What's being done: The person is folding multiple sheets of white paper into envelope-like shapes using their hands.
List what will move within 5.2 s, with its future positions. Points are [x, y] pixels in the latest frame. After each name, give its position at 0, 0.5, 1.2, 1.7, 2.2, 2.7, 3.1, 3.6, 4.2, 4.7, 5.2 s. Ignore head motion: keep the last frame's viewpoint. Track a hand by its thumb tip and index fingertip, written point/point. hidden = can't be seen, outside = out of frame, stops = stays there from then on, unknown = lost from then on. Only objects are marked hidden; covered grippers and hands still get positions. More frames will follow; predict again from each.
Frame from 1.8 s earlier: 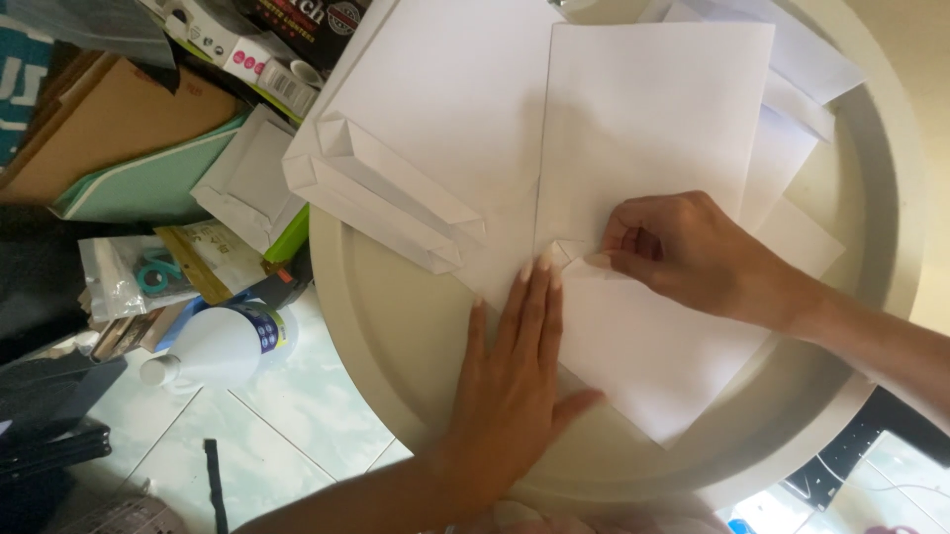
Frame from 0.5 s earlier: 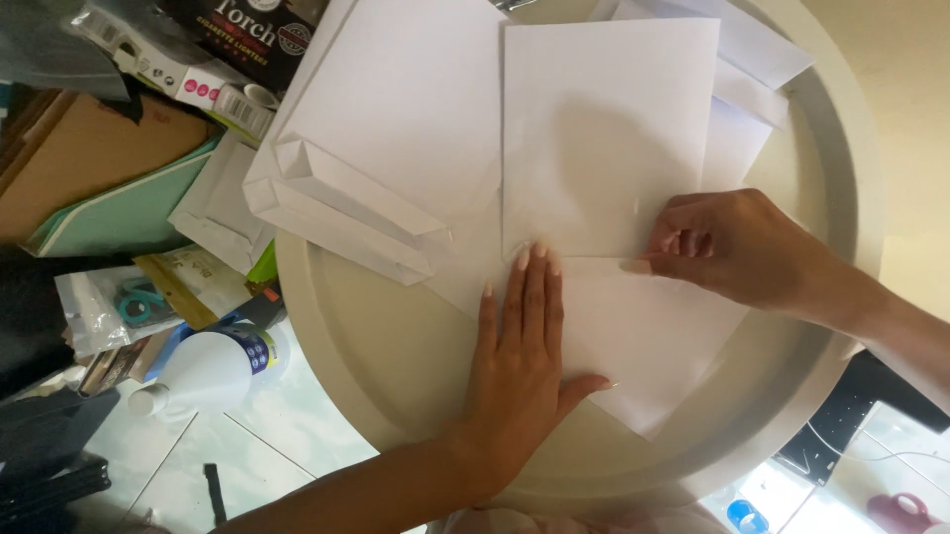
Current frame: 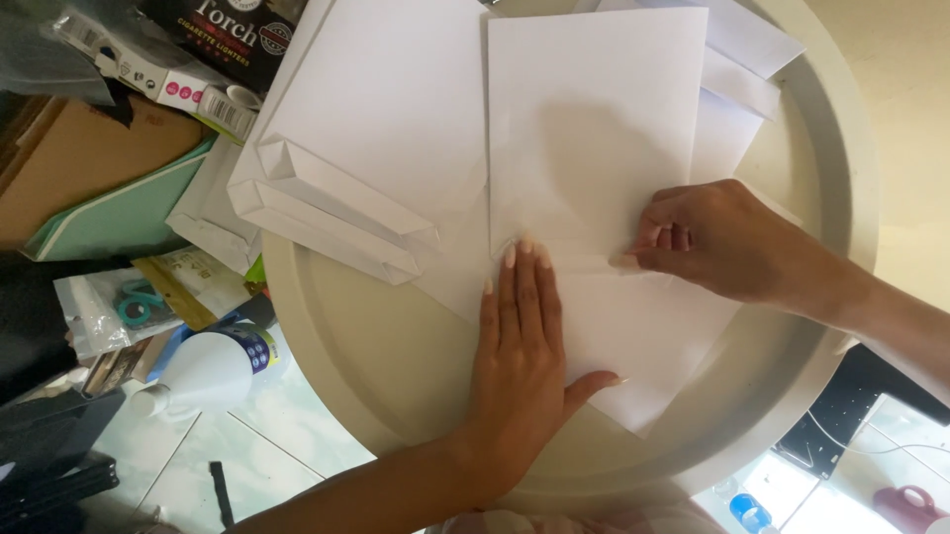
left hand: [623, 375]/[546, 256] [634, 371]/[573, 253] [649, 369]/[571, 251] [632, 363]/[565, 251] [630, 370]/[555, 263] [653, 372]/[600, 251] [661, 394]/[610, 265] [659, 384]/[612, 260] [651, 375]/[607, 256] [657, 362]/[609, 254] [658, 367]/[609, 251]
right hand: [631, 261]/[648, 268] [644, 277]/[652, 244] [631, 379]/[652, 254] [677, 251]/[666, 245] [628, 261]/[650, 268] [626, 256]/[663, 270] [642, 247]/[663, 264] [640, 241]/[670, 265] [641, 345]/[632, 258] [623, 356]/[635, 250] [661, 342]/[691, 238]

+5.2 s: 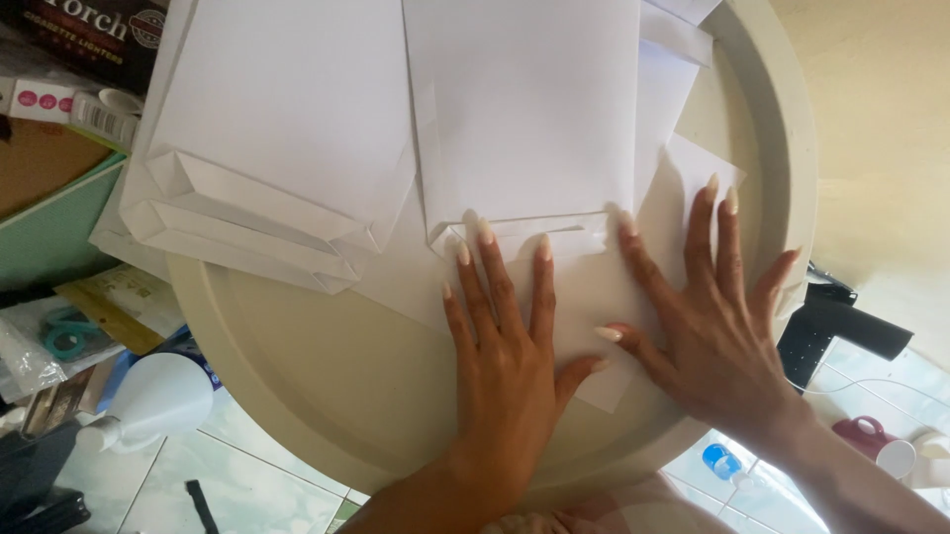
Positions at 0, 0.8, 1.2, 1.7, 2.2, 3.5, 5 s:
left hand: [608, 356]/[544, 244] [548, 354]/[464, 252] [538, 359]/[467, 257] [533, 356]/[486, 247] [529, 363]/[483, 245] [567, 369]/[504, 255] [492, 273]/[491, 233]
right hand: [605, 334]/[628, 223] [586, 335]/[590, 255] [607, 287]/[605, 239] [575, 260]/[596, 234] [579, 252]/[593, 239] [569, 241]/[590, 252] [565, 250]/[595, 262]

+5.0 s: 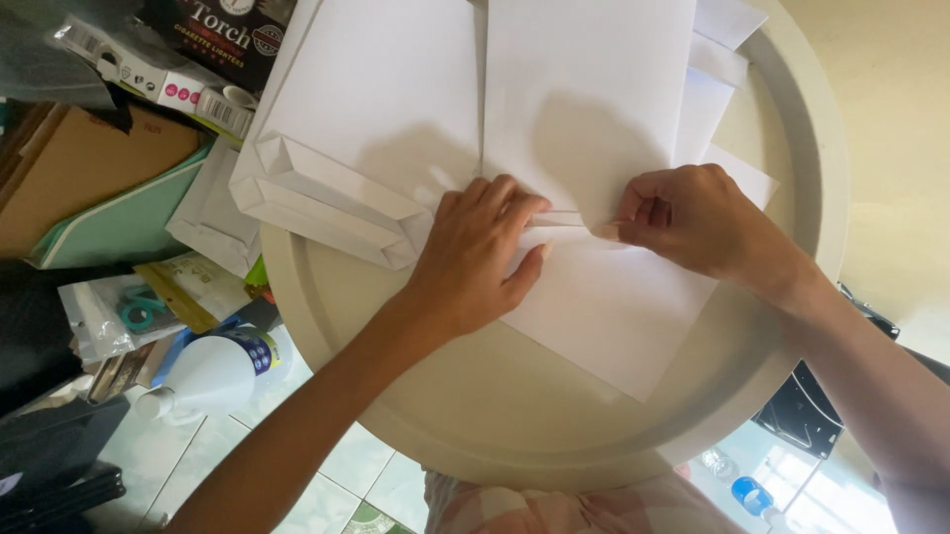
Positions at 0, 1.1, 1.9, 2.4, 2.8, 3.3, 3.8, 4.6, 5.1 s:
white paper envelope with folded bottom: [583, 107] [577, 114] [577, 113] [578, 110] [582, 109] [578, 101] [581, 101] [587, 107] [681, 31]
left hand: [542, 247]/[543, 212] [601, 347]/[554, 235] [603, 342]/[553, 226] [609, 337]/[544, 220] [588, 336]/[526, 221] [577, 334]/[545, 224] [573, 327]/[548, 222] [552, 324]/[524, 223] [541, 254]/[480, 143]
right hand: [607, 233]/[634, 245] [570, 331]/[579, 238] [573, 352]/[595, 224] [607, 329]/[643, 209] [642, 312]/[671, 212] [628, 338]/[639, 265] [565, 345]/[584, 251] [684, 181]/[695, 131] [739, 152]/[751, 146]

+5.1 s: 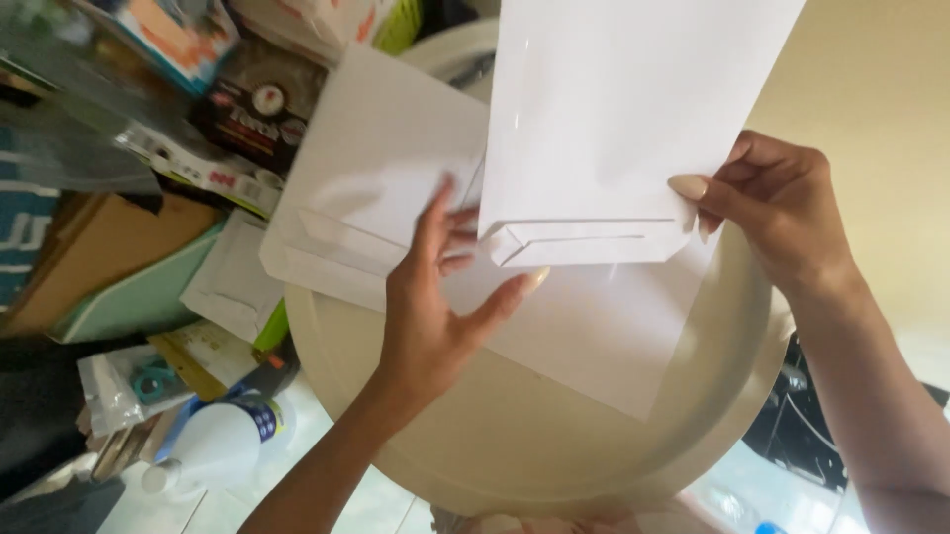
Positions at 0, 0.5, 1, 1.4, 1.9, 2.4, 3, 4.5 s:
white paper envelope with folded bottom: [623, 101] outside [601, 59] [571, 69] [526, 158] [523, 157] [647, 21] [382, 167]
folded white paper with flap: [642, 141] [642, 141] [642, 141] [642, 141] [642, 141] [642, 141] [642, 141] [568, 159]
left hand: [529, 277]/[473, 194] [510, 228]/[459, 295] [493, 220]/[505, 268] [505, 228]/[497, 276] [568, 359]/[557, 274] [570, 359]/[554, 272] [430, 317]/[432, 274] [335, 240]/[296, 184]
right hand: [683, 189]/[692, 183] [777, 175]/[723, 166] [742, 193]/[732, 200] [683, 192]/[672, 208] [635, 203]/[667, 181] [624, 170]/[626, 147] [730, 2]/outside [626, 94]/[622, 88]

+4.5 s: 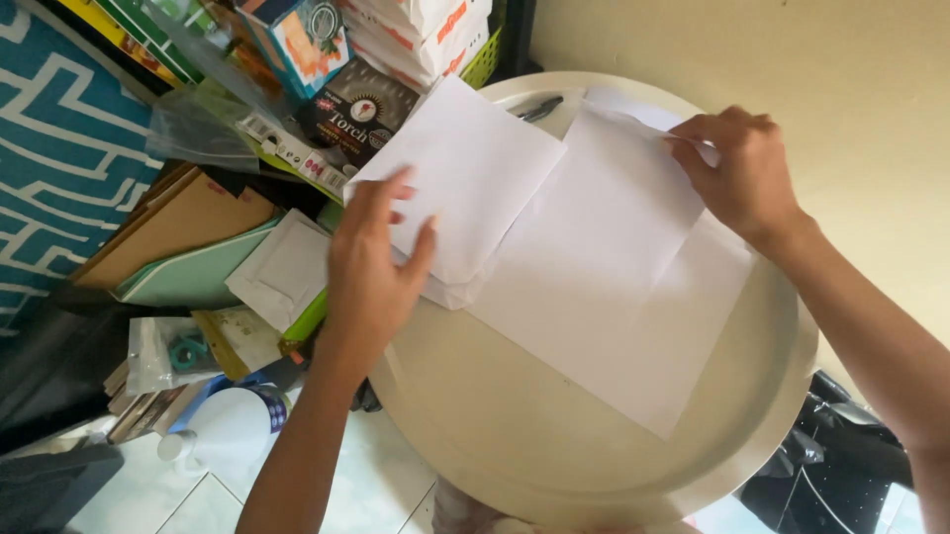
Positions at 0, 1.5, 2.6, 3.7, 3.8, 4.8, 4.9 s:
white paper envelope with folded bottom: [457, 178] [432, 198] stops
folded white paper with flap: [620, 193] [532, 230] stops
left hand: [428, 221]/[410, 168] [588, 390]/[590, 300] [601, 390]/[597, 291] [634, 387]/[619, 284] [633, 386]/[619, 284] [630, 373]/[618, 286] [629, 373]/[619, 287]
right hand: [678, 143]/[676, 137] [638, 293]/[625, 289] [621, 283]/[621, 283] [621, 279]/[631, 279] [622, 279]/[631, 280] [639, 343]/[618, 281] [639, 342]/[620, 278]

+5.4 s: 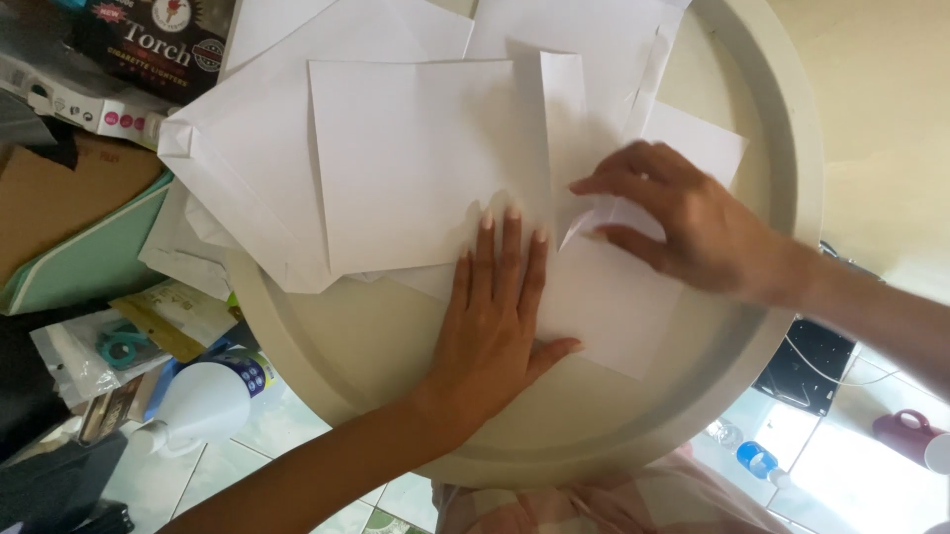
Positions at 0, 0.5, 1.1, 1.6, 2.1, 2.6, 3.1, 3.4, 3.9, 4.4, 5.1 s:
folded white paper with flap: [448, 160] [480, 173] [483, 175] [483, 173] stops
left hand: [586, 339]/[540, 233] [570, 334]/[572, 226] [554, 375]/[560, 266] [548, 381]/[557, 274] [557, 389]/[557, 277] [578, 391]/[564, 276] [579, 376]/[569, 271] [584, 390]/[560, 272] [594, 377]/[567, 267] [593, 364]/[566, 265] [591, 365]/[568, 265]
right hand: [593, 241]/[575, 195] [590, 264]/[581, 254] [588, 247]/[597, 251] [593, 243]/[598, 249] [591, 246]/[590, 245] [592, 243]/[599, 246] [589, 243]/[593, 242] [594, 241]/[598, 243] [594, 239]/[598, 243] [608, 303]/[582, 243] [662, 262]/[651, 199]

